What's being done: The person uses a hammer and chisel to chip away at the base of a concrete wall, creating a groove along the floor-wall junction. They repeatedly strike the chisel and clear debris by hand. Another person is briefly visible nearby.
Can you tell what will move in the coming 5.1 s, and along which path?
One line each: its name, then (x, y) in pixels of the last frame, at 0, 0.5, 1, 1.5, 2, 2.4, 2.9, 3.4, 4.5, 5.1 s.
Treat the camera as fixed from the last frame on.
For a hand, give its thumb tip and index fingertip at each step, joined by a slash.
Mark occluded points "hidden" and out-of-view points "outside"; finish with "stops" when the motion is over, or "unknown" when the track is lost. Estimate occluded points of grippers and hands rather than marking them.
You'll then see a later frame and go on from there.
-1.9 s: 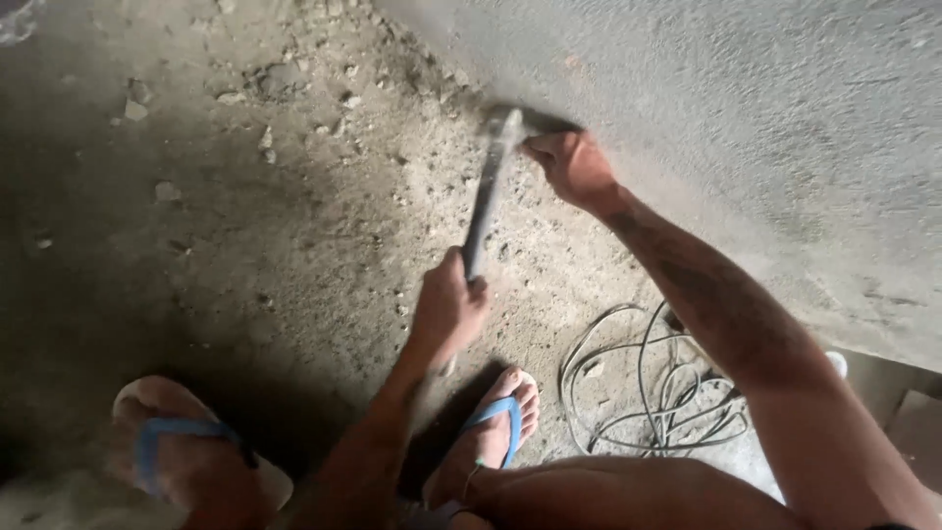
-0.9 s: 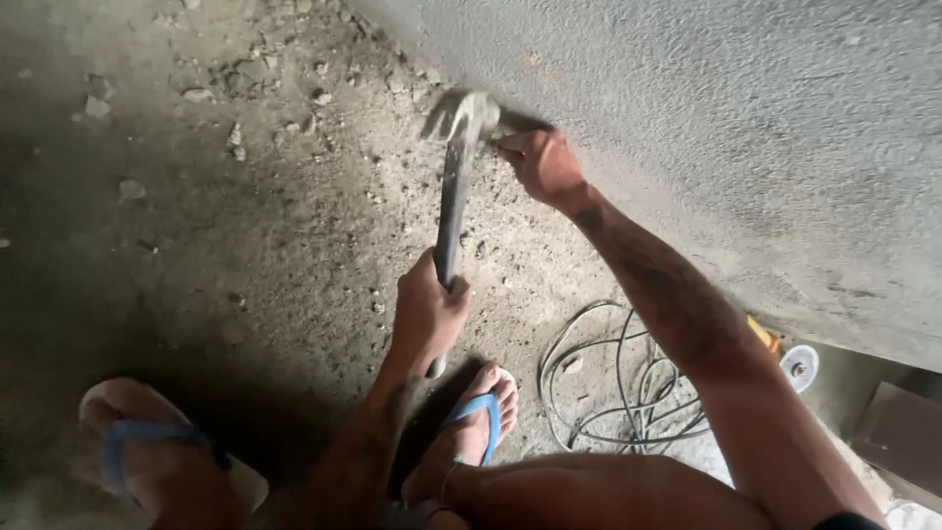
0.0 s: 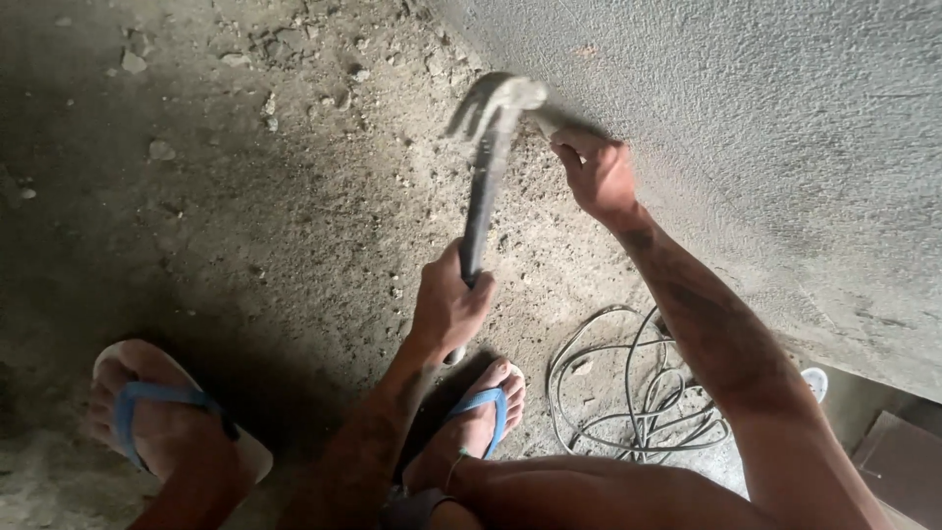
claw hammer with black grip: (481, 199) (517, 205) (510, 199) (512, 206) (512, 206) (520, 203) (516, 203) (485, 207) (524, 228) (518, 218)
left hand: (482, 277)/(484, 268) (485, 281)/(483, 271) (490, 281)/(486, 262) (492, 283)/(488, 261) (495, 287)/(489, 259) (508, 276)/(504, 255) (502, 284)/(496, 260) (486, 282)/(478, 259) (504, 291)/(505, 280) (502, 284)/(501, 275)
right hand: (550, 145)/(550, 142) (557, 150)/(560, 167) (550, 148)/(548, 150) (544, 147)/(544, 152) (555, 149)/(553, 149) (559, 138)/(552, 147) (551, 148)/(546, 140) (567, 165)/(566, 180) (584, 171)/(581, 181) (566, 158)/(563, 167)

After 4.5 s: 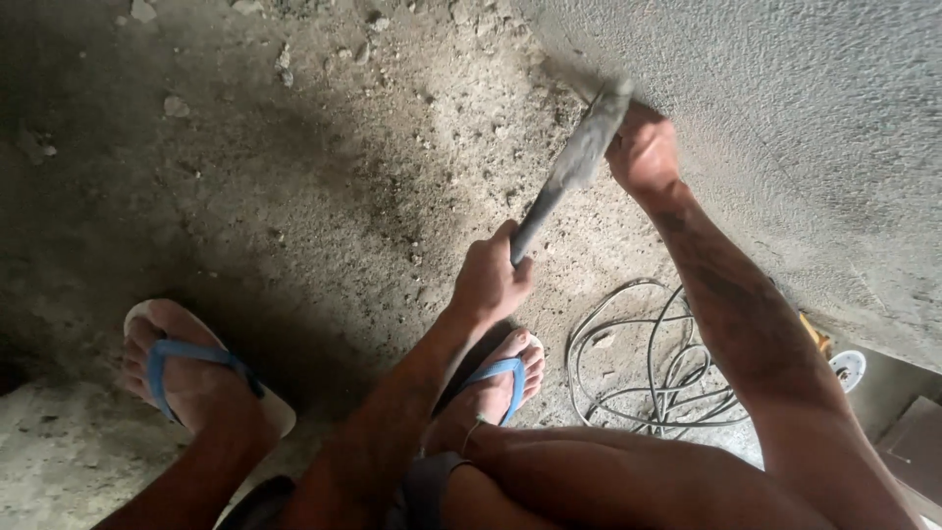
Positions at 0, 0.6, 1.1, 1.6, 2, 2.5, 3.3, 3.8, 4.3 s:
claw hammer with black grip: (549, 194) (543, 183) (553, 182) (550, 174) (552, 169) (558, 194) (555, 181) (537, 174) (536, 176)
left hand: (525, 260)/(527, 249) (524, 253)/(523, 244) (535, 257)/(529, 241) (530, 247)/(527, 230) (515, 245)/(518, 230) (525, 262)/(521, 245) (520, 244)/(517, 245) (508, 251)/(507, 233) (515, 257)/(513, 241)
right hand: (617, 134)/(612, 145) (598, 118)/(594, 129) (595, 119)/(594, 127) (606, 121)/(606, 129) (622, 117)/(610, 125) (620, 126)/(607, 144) (594, 99)/(594, 118) (583, 111)/(589, 130) (582, 112)/(583, 129)

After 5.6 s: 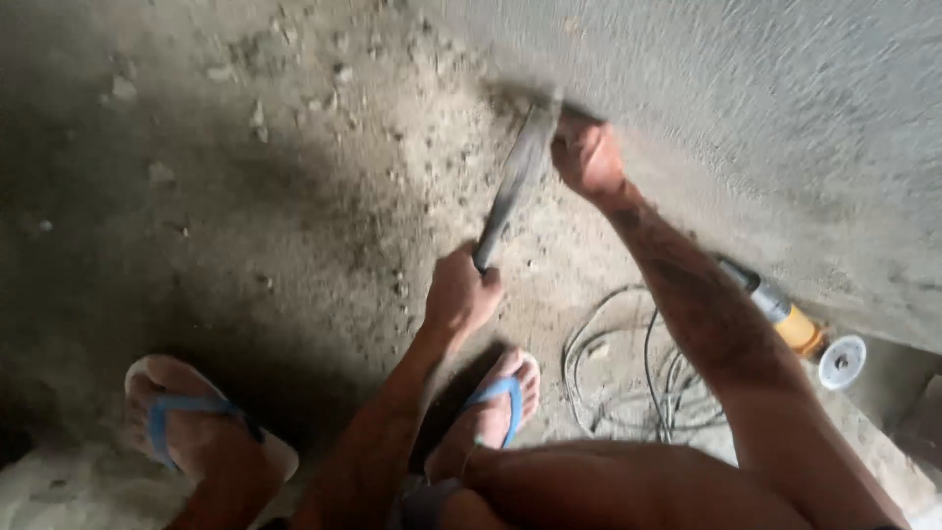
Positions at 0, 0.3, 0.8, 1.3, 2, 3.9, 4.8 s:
claw hammer with black grip: (508, 197) (517, 202) (503, 197) (495, 199) (523, 195) (520, 191) (539, 197)
left hand: (490, 268)/(488, 260) (500, 273)/(502, 271) (500, 272)/(501, 276) (495, 278)/(494, 262) (499, 278)/(502, 277) (501, 264)/(502, 250) (517, 257)/(508, 233)
right hand: (544, 139)/(543, 139) (531, 134)/(531, 148) (545, 126)/(538, 131) (533, 134)/(536, 131) (565, 114)/(555, 121) (585, 100)/(567, 91) (585, 122)/(576, 127)

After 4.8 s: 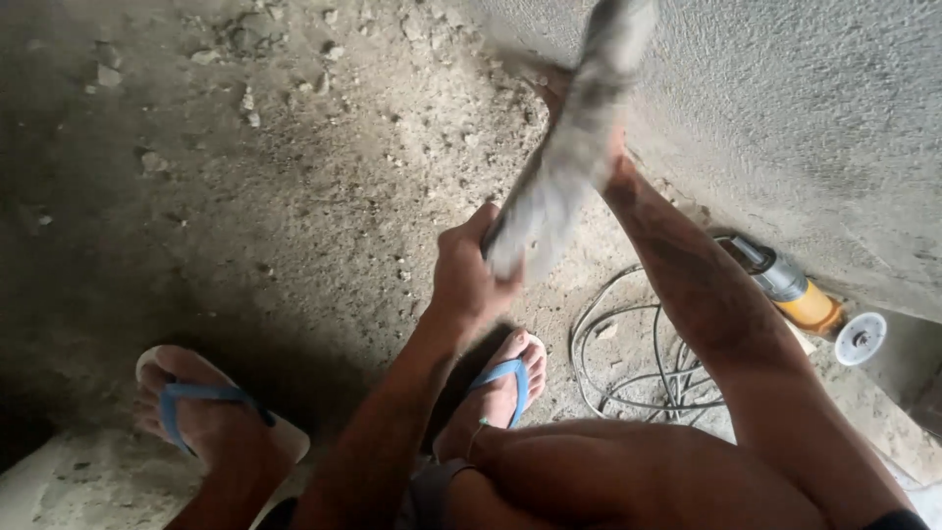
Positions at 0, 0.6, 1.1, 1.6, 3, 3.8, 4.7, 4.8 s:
claw hammer with black grip: (537, 191) (508, 169) (479, 159) (464, 159) (550, 222) (567, 238) (529, 218) (562, 232)
small nail-like metal chisel: hidden hidden (529, 78) (554, 99) (570, 115) (551, 116) (545, 103) (541, 108)
left hand: (515, 254)/(505, 230) (498, 241)/(500, 231) (482, 242)/(479, 230) (470, 242)/(466, 225) (514, 271)/(508, 255) (525, 277)/(518, 271) (501, 270)/(498, 256) (523, 276)/(517, 270)
right hand: (589, 104)/(579, 110) (569, 87)/(567, 108) (537, 79)/(528, 100) (565, 89)/(548, 106) (566, 106)/(589, 104) (542, 128)/(532, 116) (576, 91)/(594, 101) (559, 135)/(536, 100)

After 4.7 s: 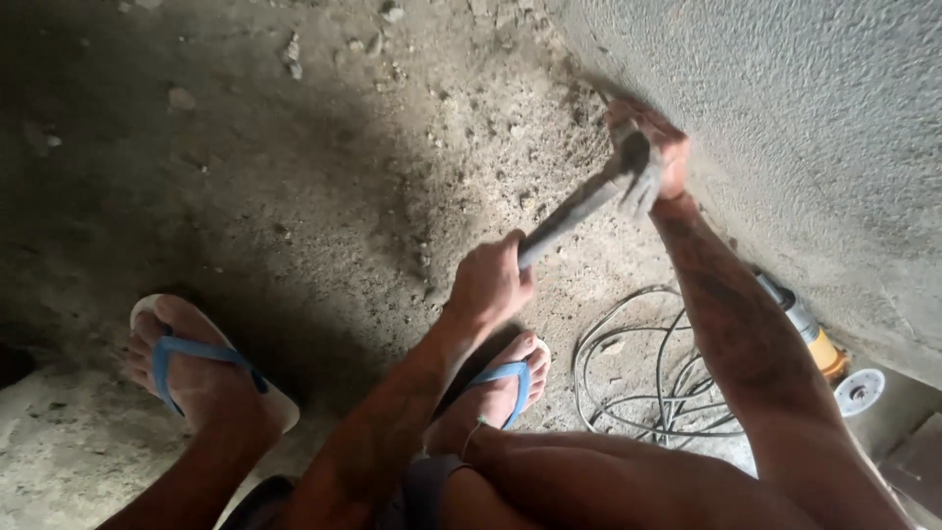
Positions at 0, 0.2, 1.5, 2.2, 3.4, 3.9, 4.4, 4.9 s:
claw hammer with black grip: (567, 216) (601, 237) (571, 206) (603, 229) (576, 205) (469, 188) (457, 187) (456, 180)
small nail-like metal chisel: (605, 100) (620, 106) hidden (625, 118) (607, 105) hidden hidden hidden
left hand: (529, 266)/(528, 251) (553, 275)/(547, 268) (537, 268)/(532, 247) (545, 271)/(542, 263) (534, 264)/(533, 244) (471, 243)/(461, 225) (463, 242)/(457, 252) (462, 244)/(456, 259)
right hand: (639, 93)/(660, 107) (631, 138)/(618, 96) (587, 88)/(584, 87) (608, 115)/(626, 97) (571, 107)/(580, 104) (556, 142)/(569, 146) (549, 151)/(553, 134) (540, 133)/(535, 106)

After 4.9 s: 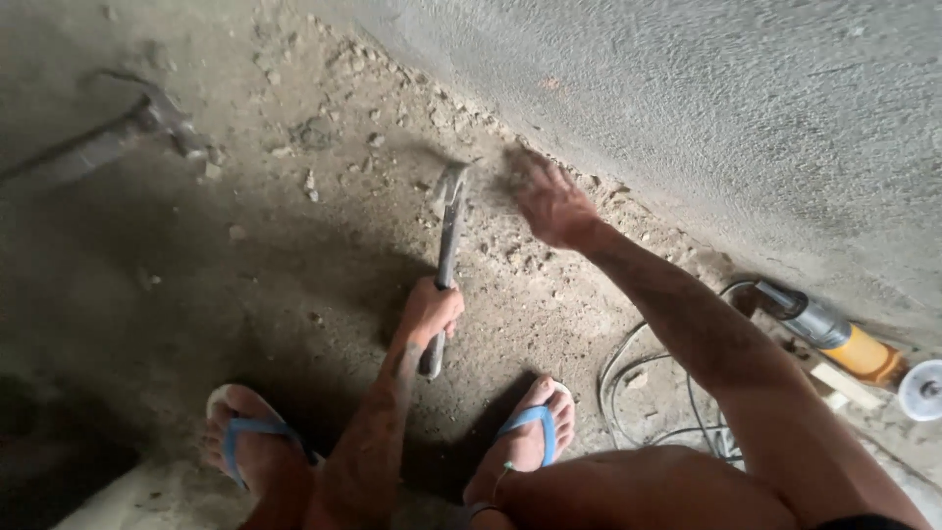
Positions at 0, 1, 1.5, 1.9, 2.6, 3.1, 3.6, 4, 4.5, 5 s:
claw hammer with black grip: (446, 253) (500, 273) (532, 254) (530, 245) (480, 247) (469, 260) (464, 252) (532, 261) (522, 247) (521, 246)
left hand: (460, 305)/(457, 318) (477, 313)/(478, 299) (498, 300)/(501, 286) (496, 293)/(494, 283) (479, 309)/(476, 305) (479, 295)/(481, 301) (473, 293)/(474, 292) (507, 298)/(506, 287) (507, 291)/(509, 282) (504, 295)/(505, 279)
right hand: (507, 203)/(501, 183) (550, 173)/(541, 164) (522, 159)/(523, 148) (524, 187)/(544, 170) (553, 215)/(541, 207) (540, 213)/(542, 203) (568, 170)/(562, 163) (604, 146)/(608, 141) (560, 168)/(554, 163) (552, 159)/(540, 153)

